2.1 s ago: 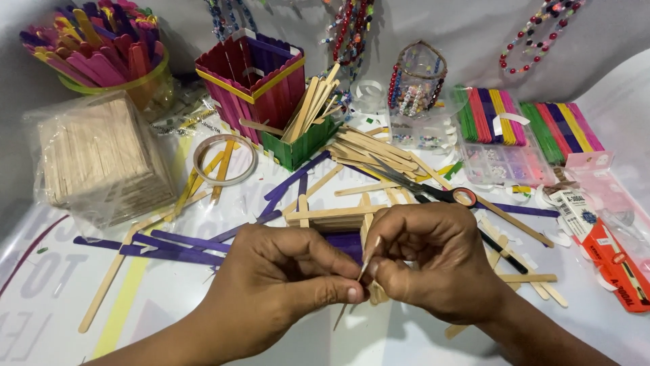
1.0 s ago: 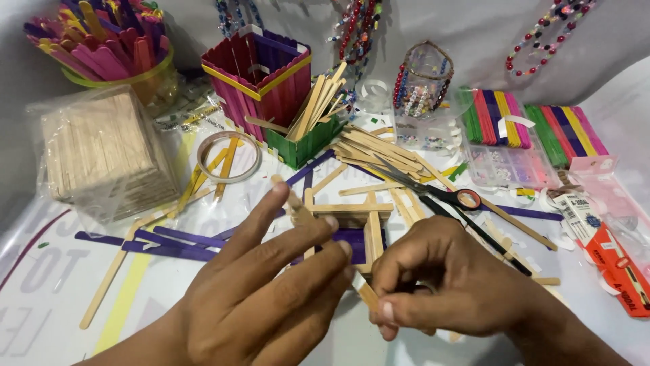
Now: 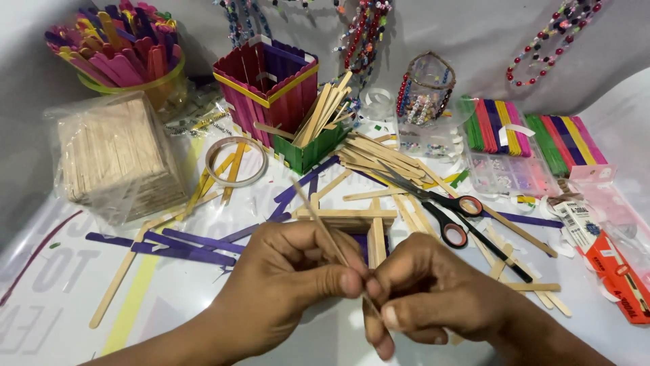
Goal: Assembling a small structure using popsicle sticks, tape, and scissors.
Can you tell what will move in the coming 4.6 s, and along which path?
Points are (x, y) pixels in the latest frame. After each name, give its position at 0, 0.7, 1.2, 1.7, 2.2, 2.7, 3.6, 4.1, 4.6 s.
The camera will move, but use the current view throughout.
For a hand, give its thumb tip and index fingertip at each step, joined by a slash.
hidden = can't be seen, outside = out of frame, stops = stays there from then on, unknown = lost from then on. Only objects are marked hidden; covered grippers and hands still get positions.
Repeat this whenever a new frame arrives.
plain wooden popsicle stick with tape patches: (338, 251) (337, 240) (335, 242) (327, 231) (321, 229) (334, 235) (341, 256) stops
left hand: (362, 286)/(359, 279) (361, 255)/(358, 276) (355, 252)/(360, 273) (351, 248)/(341, 274) (338, 232)/(337, 254) (350, 254)/(352, 234) (365, 279)/(353, 282) (366, 274)/(362, 272) (363, 274)/(354, 282)
right hand: (386, 317)/(380, 331) (354, 284)/(353, 291) (376, 287)/(364, 297) (373, 279)/(362, 271) (376, 273)/(384, 290) (377, 267)/(371, 280) (371, 291)/(373, 294) (372, 281)/(385, 287) (371, 279)/(374, 280)

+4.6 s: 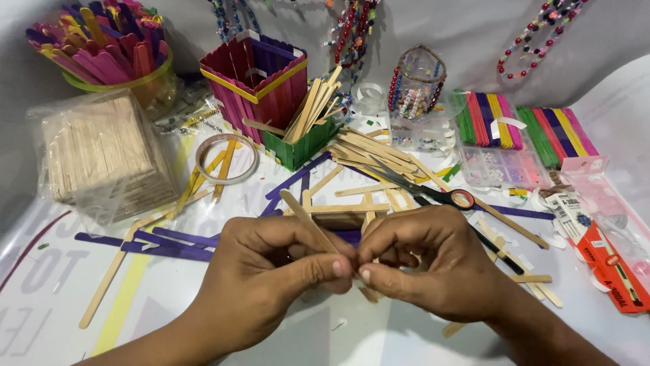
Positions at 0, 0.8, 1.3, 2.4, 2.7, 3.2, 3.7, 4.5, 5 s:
plain wooden popsicle stick with tape patches: (329, 247) (326, 261) (327, 250) (334, 269) (336, 273) (335, 275) (303, 322) (356, 297) (325, 289)
left hand: (350, 269)/(341, 277) (353, 279)/(347, 282) (345, 273)/(341, 276) (350, 292)/(346, 292) (352, 296)/(346, 298) (353, 298)/(348, 299) (337, 306)/(357, 297) (366, 297)/(368, 292) (355, 278)/(369, 269)
right hand: (359, 274)/(362, 275) (360, 290)/(382, 287) (370, 299)/(368, 289) (370, 309)/(366, 300) (368, 311)/(365, 307) (369, 313)/(367, 305) (386, 276)/(367, 270) (389, 251)/(370, 236) (389, 266)/(376, 251)

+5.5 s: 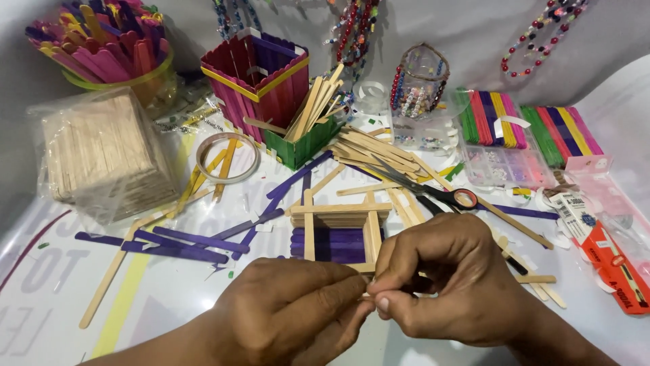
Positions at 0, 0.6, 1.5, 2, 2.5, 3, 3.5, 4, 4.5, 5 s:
plain wooden popsicle stick with tape patches: (330, 310) (329, 303) (331, 310) (344, 299) (346, 302) (350, 305) (351, 309) (343, 319) (330, 302) (333, 308)
left hand: (373, 304)/(361, 281) (347, 296)/(369, 266) (354, 298)/(368, 310) (349, 269)/(344, 266) (355, 279)/(347, 282) (353, 276)/(342, 276) (355, 283)/(346, 281) (363, 292)/(361, 296) (366, 300)/(351, 294) (363, 297)/(360, 301)
right hand: (372, 301)/(390, 299) (371, 284)/(394, 287) (370, 278)/(387, 280) (371, 260)/(365, 255) (354, 277)/(366, 282) (359, 276)/(366, 285) (357, 281)/(370, 285) (384, 266)/(390, 273) (369, 260)/(398, 280) (374, 263)/(394, 289)

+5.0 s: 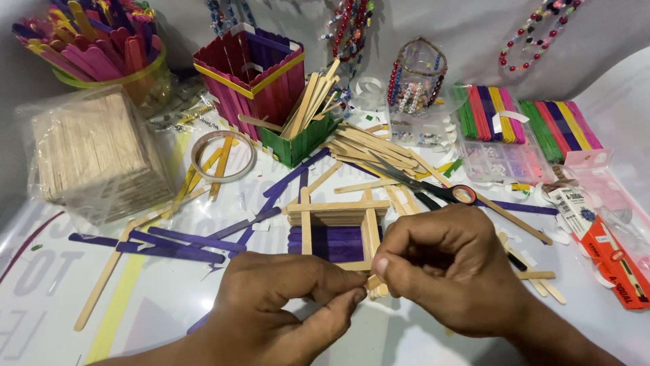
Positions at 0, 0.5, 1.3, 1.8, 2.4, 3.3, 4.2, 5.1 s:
plain wooden popsicle stick with tape patches: (330, 308) (320, 290) (317, 301) (319, 293) (312, 289) (335, 325) (329, 309) (330, 302)
left hand: (360, 296)/(357, 300) (351, 286)/(350, 282) (336, 292)/(331, 304) (354, 293)/(345, 280) (342, 286)/(337, 279) (353, 284)/(347, 297) (348, 287)/(339, 293) (342, 283)/(341, 292)
right hand: (372, 261)/(391, 287) (365, 256)/(399, 284) (355, 275)/(378, 295) (356, 266)/(382, 290) (348, 276)/(368, 297) (364, 272)/(379, 291) (346, 280)/(366, 291) (348, 278)/(362, 282)

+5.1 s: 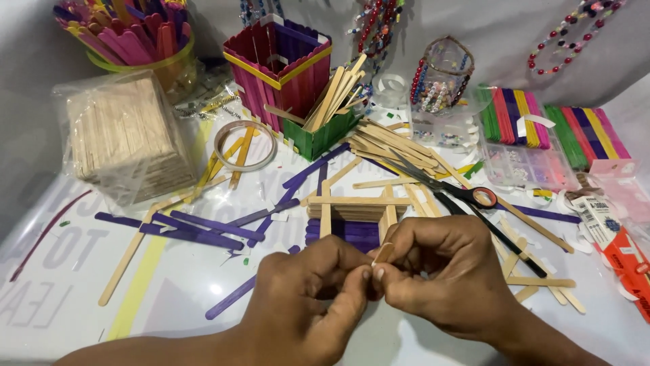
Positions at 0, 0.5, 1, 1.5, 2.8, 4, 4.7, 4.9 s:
plain wooden popsicle stick with tape patches: (353, 295) (353, 303) (360, 308) (360, 311) (343, 303) (409, 233) (392, 203) (388, 193)
left hand: (369, 277)/(366, 285) (375, 283)/(363, 288) (381, 276)/(377, 290) (381, 276)/(380, 288) (366, 282)/(356, 289) (312, 343)/(283, 344) (304, 214)/(287, 242) (334, 222)/(342, 237)
right hand: (371, 273)/(386, 277) (379, 274)/(383, 281) (392, 265)/(393, 282) (401, 257)/(403, 274) (374, 271)/(398, 292) (497, 196)/(475, 195) (468, 176)/(456, 183) (459, 178)/(449, 181)

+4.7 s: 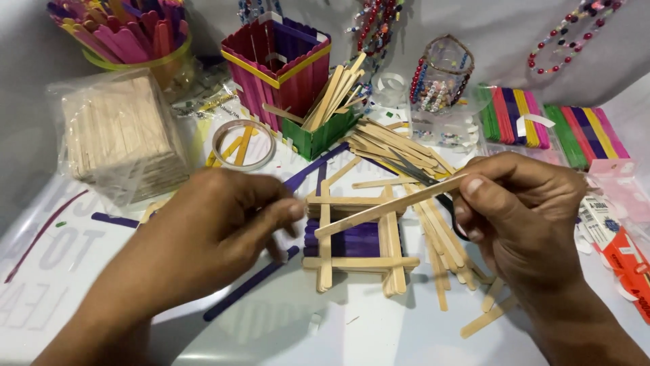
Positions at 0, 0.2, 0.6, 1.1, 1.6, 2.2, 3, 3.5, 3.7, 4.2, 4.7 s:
plain wooden popsicle stick with tape patches: (392, 205) (388, 195) (373, 201) (369, 239) (368, 258) (362, 261) stops
left hand: (303, 217)/(285, 245) (333, 226)/(341, 240) (318, 207)/(330, 198) (309, 247)/(303, 263) (308, 269)/(315, 279) (307, 266)/(310, 275) (311, 271)/(308, 272) (312, 269)/(307, 272) (311, 271)/(305, 274) (313, 271)/(290, 288) (318, 266)/(285, 284)
right hand: (468, 179)/(457, 185) (459, 180)/(449, 183) (453, 202)/(434, 194) (427, 248)/(413, 234) (423, 261)/(415, 255) (411, 265)/(419, 269) (415, 267)/(432, 273) (413, 270)/(432, 280) (410, 266)/(422, 274) (421, 267)/(430, 276) (411, 271)/(438, 276)

